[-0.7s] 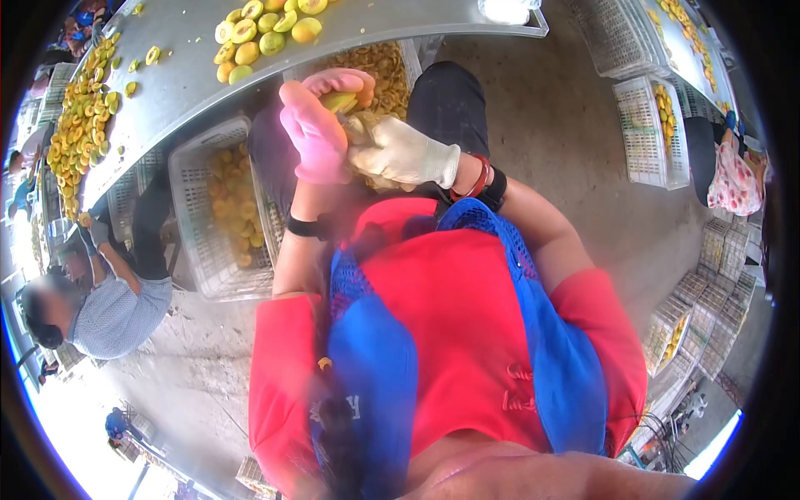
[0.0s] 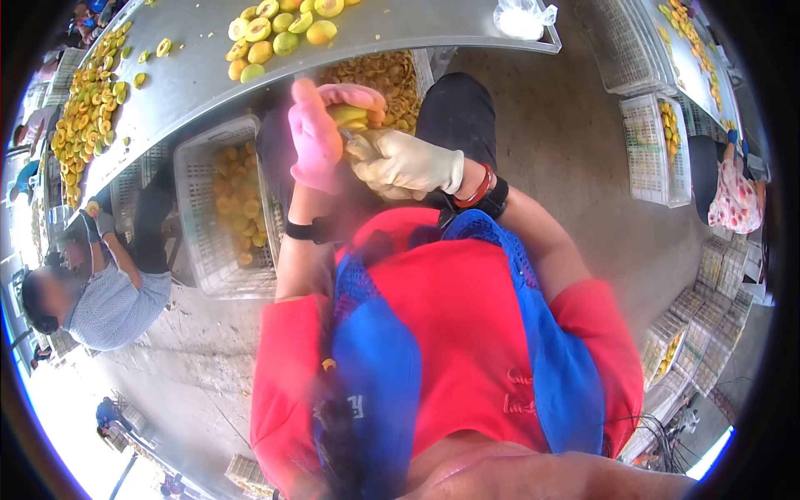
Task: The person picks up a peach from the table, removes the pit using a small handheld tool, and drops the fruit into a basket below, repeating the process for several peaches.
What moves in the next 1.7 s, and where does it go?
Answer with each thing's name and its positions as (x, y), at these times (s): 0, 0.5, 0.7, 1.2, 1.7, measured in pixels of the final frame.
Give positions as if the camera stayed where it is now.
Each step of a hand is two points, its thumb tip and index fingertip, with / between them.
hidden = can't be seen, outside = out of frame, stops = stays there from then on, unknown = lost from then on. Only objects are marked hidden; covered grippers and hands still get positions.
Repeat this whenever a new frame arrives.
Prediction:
small metal pitting tool: (355, 140) (363, 129) (372, 111) (374, 109) (359, 91)
yellow-green peach half: (286, 44) (286, 44) (286, 44) (296, 35) (337, 76)
left hand: (292, 80)/(364, 105) (225, 90)/(213, 87) (294, 40)/(272, 34) (271, 25)/(297, 21) (297, 56)/(338, 43)
right hand: (356, 173)/(363, 169) (356, 148)/(361, 142) (361, 131)/(370, 131) (369, 122)/(377, 130) (355, 115)/(366, 100)

